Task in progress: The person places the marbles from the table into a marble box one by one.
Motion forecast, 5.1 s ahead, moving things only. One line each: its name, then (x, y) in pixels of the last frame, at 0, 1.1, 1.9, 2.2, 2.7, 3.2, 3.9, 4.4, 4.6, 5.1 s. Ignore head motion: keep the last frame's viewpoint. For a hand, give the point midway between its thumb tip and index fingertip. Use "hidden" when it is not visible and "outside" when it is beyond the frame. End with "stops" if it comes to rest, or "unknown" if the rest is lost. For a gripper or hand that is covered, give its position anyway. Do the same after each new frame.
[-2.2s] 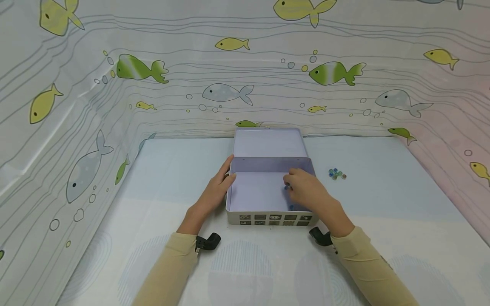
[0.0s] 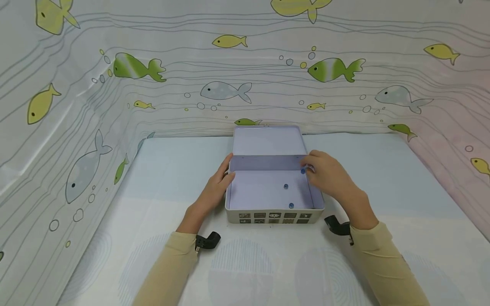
dark olive glass marble: hidden hidden hidden hidden (332, 174) (332, 174) (332, 169) (330, 164) (327, 164) (316, 165)
right hand: (302, 170) (325, 168) (331, 173) (330, 174) (328, 177) (328, 177) (324, 171) (322, 167) (320, 166) (309, 168)

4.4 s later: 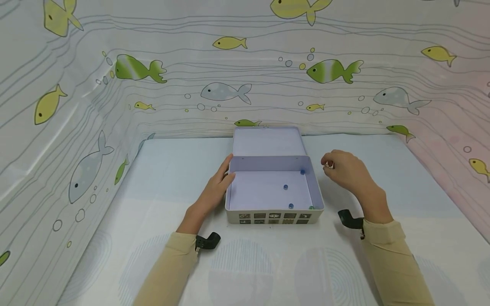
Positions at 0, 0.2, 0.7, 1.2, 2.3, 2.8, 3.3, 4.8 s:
dark olive glass marble: (328, 165) (326, 164) (315, 166) (304, 170) hidden hidden (285, 188) (285, 190)
right hand: (321, 168) (319, 167) (308, 169) (296, 173) (283, 185) (284, 186) (284, 184) (307, 164)

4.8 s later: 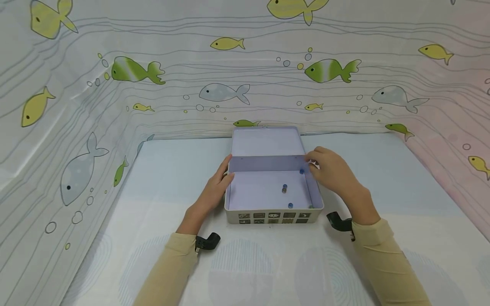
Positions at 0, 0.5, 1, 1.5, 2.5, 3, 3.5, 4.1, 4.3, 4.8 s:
orange-brown glass marble: hidden hidden hidden hidden (343, 171) (343, 172) (341, 166) (330, 163) (326, 165) (314, 167)
right hand: (305, 164) (318, 162) (327, 162) (335, 163) (340, 173) (341, 174) (336, 167) (324, 165) (320, 166) (307, 168)

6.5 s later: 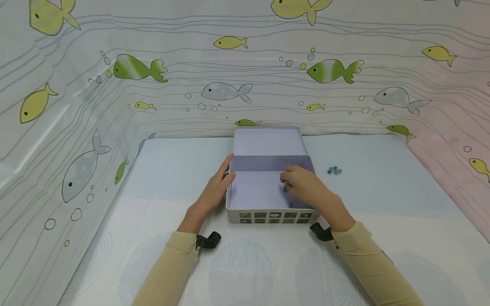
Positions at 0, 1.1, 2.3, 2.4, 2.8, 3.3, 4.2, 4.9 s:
orange-brown glass marble: (286, 182) hidden (312, 207) stops
right hand: (280, 185) (282, 184) (301, 165) (304, 164) (315, 164) (328, 166) (337, 170) (337, 173)

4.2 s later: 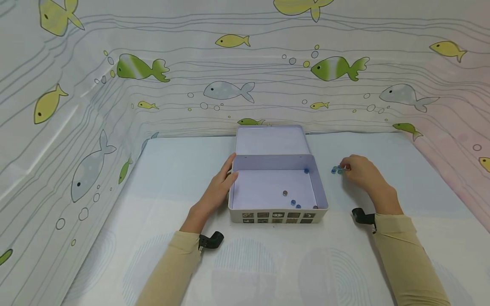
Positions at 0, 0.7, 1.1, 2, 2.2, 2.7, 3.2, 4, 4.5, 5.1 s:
green glass marble: (344, 168) (345, 169) (345, 164) (330, 161) (323, 162) (307, 168) (293, 174) hidden hidden hidden
right hand: (341, 170) (341, 172) (340, 166) (323, 163) (317, 164) (301, 170) (286, 178) (283, 186) (284, 184) (292, 174)

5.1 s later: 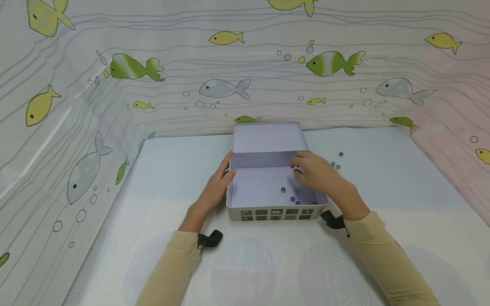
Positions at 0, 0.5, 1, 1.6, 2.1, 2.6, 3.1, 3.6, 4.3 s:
teal-green glass marble: (338, 167) hidden hidden hidden hidden hidden (338, 166) (339, 163) (333, 157)
right hand: (289, 171) (298, 163) (306, 157) (319, 159) (329, 162) (334, 165) (335, 169) (334, 167) (328, 160)

